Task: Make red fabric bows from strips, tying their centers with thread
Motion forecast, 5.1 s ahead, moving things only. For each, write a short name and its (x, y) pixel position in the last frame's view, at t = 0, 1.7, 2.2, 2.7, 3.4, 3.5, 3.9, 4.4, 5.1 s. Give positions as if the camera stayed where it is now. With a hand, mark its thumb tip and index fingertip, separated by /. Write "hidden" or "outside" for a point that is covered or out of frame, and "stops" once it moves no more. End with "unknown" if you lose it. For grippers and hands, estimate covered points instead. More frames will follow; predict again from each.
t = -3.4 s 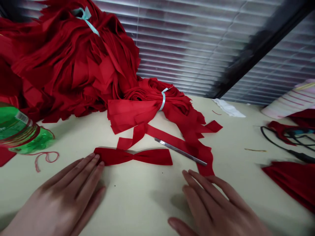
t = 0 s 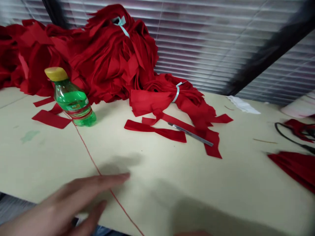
metal craft knife: (191, 134) (191, 134) (191, 134) (189, 134) (194, 132) (195, 132) (198, 131) (196, 132) (140, 185)
length of red thread: hidden (97, 178) (100, 168) (101, 172) (107, 171) (106, 171) (103, 171) (103, 171) (107, 170)

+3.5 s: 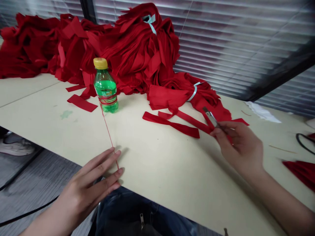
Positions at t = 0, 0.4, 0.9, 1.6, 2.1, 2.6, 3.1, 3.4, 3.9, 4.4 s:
metal craft knife: (210, 130) (214, 129) (212, 129) (165, 161) (137, 177) (136, 179) (131, 200) (135, 197) (136, 197) (144, 197)
length of red thread: (116, 157) (113, 157) (113, 157) (116, 157) (120, 160) stops
left hand: (112, 181)/(126, 171) (110, 182)/(121, 171) (111, 178)/(122, 170) (108, 174)/(120, 165) (110, 172)/(117, 159) (109, 172)/(117, 160) (107, 174)/(117, 160) (108, 174)/(116, 164) (111, 184)/(115, 156) (112, 180)/(118, 156)

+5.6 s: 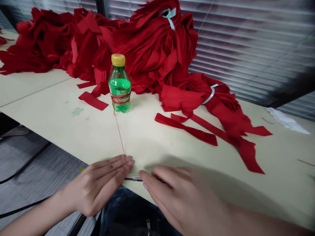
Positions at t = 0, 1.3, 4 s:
metal craft knife: (147, 180) (169, 194) (302, 164)
length of red thread: (125, 159) (125, 159) (164, 128)
left hand: (116, 183)/(131, 169) (119, 182)/(129, 169) (169, 127)/(176, 128)
right hand: (158, 190)/(141, 175) (182, 205)/(158, 186) (287, 162)/(282, 154)

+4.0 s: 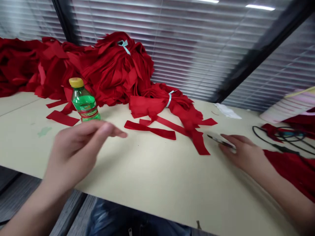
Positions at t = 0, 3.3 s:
metal craft knife: (222, 142) (235, 138)
length of red thread: (112, 133) (152, 135)
left hand: (107, 131)/(115, 132) (153, 110)/(143, 113)
right hand: (219, 143)/(218, 138) (172, 127)/(171, 122)

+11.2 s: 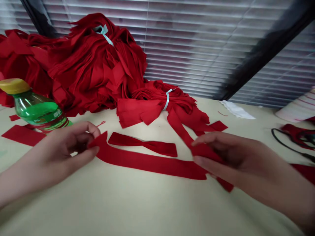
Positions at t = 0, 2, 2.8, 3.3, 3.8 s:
flat red fabric strip: (150, 164) hidden (143, 161) stops

